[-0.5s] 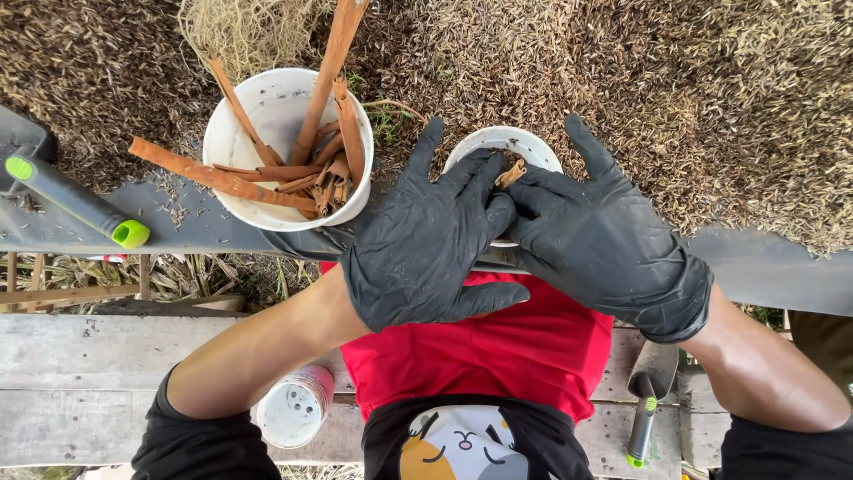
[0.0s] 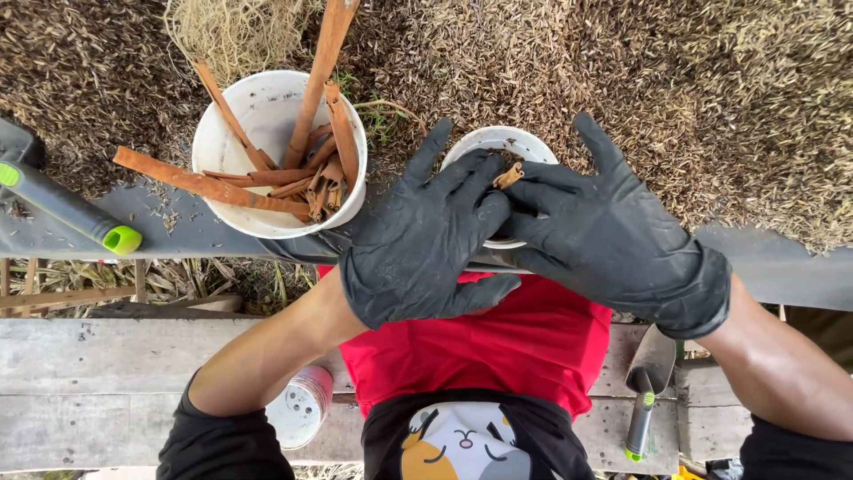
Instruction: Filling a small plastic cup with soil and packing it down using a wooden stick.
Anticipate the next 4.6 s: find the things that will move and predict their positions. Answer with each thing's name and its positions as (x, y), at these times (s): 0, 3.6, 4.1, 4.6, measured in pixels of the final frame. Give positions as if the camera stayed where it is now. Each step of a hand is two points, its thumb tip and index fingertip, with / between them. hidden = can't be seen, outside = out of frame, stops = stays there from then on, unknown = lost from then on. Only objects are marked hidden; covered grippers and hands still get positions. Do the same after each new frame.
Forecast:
left hand: (520, 281)/(488, 206) (509, 267)/(490, 218) (496, 282)/(503, 216) (508, 287)/(533, 203)
right hand: (506, 253)/(505, 224) (523, 230)/(526, 212) (536, 243)/(512, 215) (498, 260)/(479, 225)

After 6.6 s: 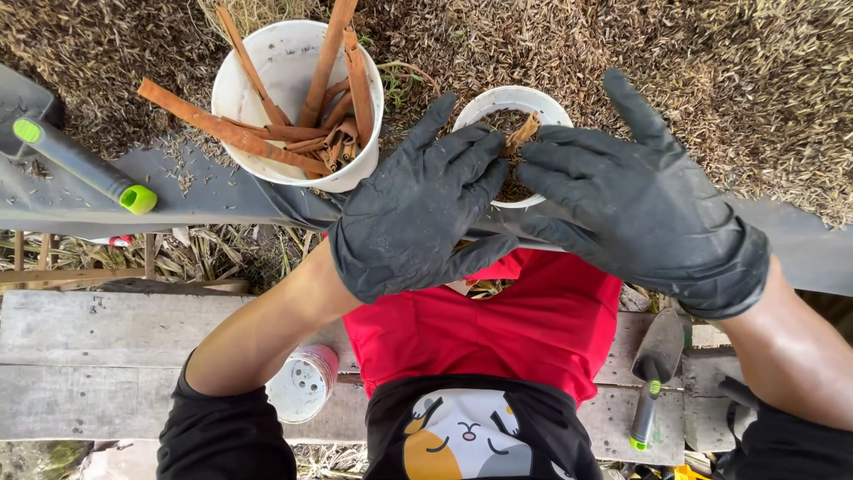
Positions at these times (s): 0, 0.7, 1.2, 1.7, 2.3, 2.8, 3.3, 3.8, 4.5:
left hand: (510, 243)/(504, 168) (487, 176)/(525, 148) (518, 236)/(484, 220) (517, 242)/(487, 198) (498, 182)/(514, 172) (512, 180)/(488, 182) (513, 214)/(467, 133) (522, 212)/(461, 121) (523, 204)/(456, 119)
right hand: (525, 229)/(523, 176) (513, 234)/(512, 186) (508, 228)/(508, 192) (515, 233)/(503, 193) (569, 142)/(560, 164) (569, 142)/(553, 142) (665, 152)/(726, 72) (580, 144)/(615, 66) (603, 53)/(611, 20)

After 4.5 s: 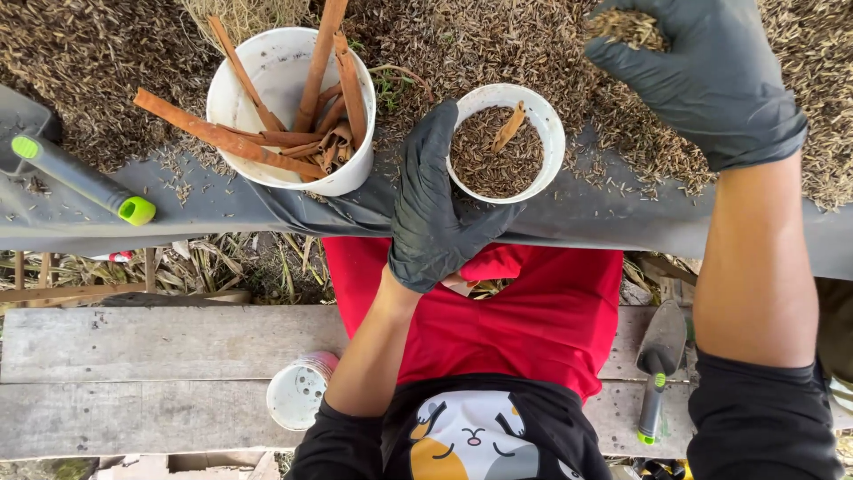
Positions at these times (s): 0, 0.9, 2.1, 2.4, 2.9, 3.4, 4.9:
handful of rice-husk soil mix: (626, 29) (524, 86) hidden hidden hidden hidden hidden
right hand: (589, 44)/(596, 12) (526, 106)/(468, 55) (526, 198)/(490, 178) (540, 207)/(516, 177) (532, 186)/(536, 153) (632, 51)/(635, 48) (660, 1)/(650, 13)

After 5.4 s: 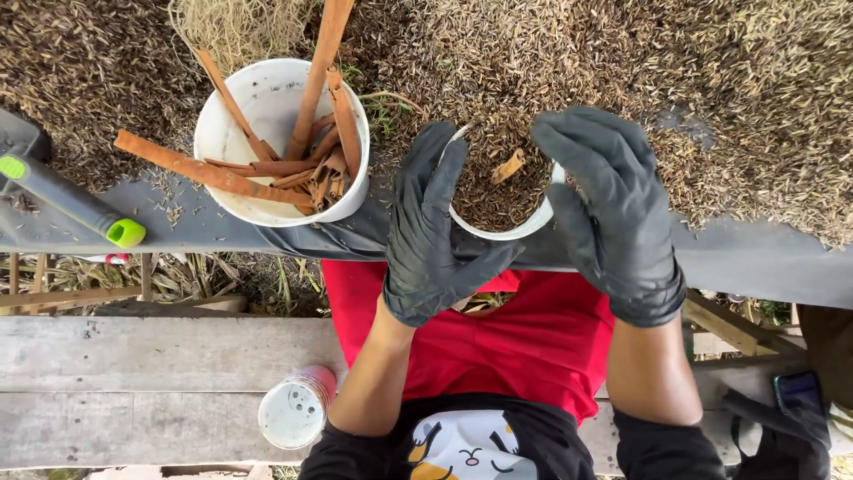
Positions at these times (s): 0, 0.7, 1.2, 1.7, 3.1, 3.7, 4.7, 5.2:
left hand: (520, 235)/(458, 144) (540, 224)/(471, 136) (522, 233)/(456, 160) (508, 241)/(470, 180) (506, 245)/(478, 170) (511, 233)/(488, 158) (504, 238)/(479, 155) (491, 240)/(472, 182)
right hand: (552, 180)/(542, 129) (583, 170)/(528, 145) (573, 182)/(536, 152) (518, 231)/(519, 197) (526, 224)/(516, 164) (527, 239)/(514, 181) (522, 170)/(531, 147) (520, 260)/(502, 198)

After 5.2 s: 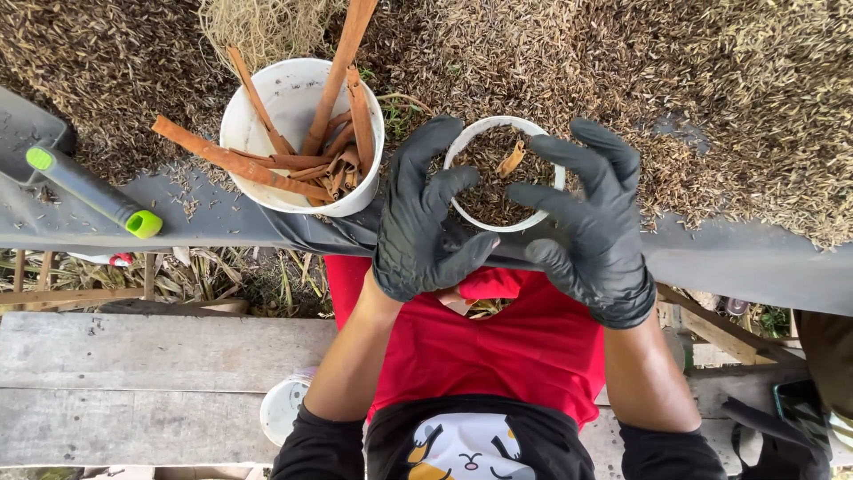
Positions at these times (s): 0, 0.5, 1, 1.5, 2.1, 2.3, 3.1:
left hand: (496, 230)/(479, 175) (494, 218)/(473, 146) (490, 219)/(468, 174) (498, 222)/(472, 144) (503, 222)/(488, 132) (505, 222)/(488, 128) (489, 222)/(468, 171)
right hand: (524, 248)/(507, 192) (519, 246)/(511, 195) (535, 240)/(519, 202) (516, 214)/(532, 135) (524, 231)/(518, 114) (491, 236)/(508, 117) (524, 235)/(520, 176)

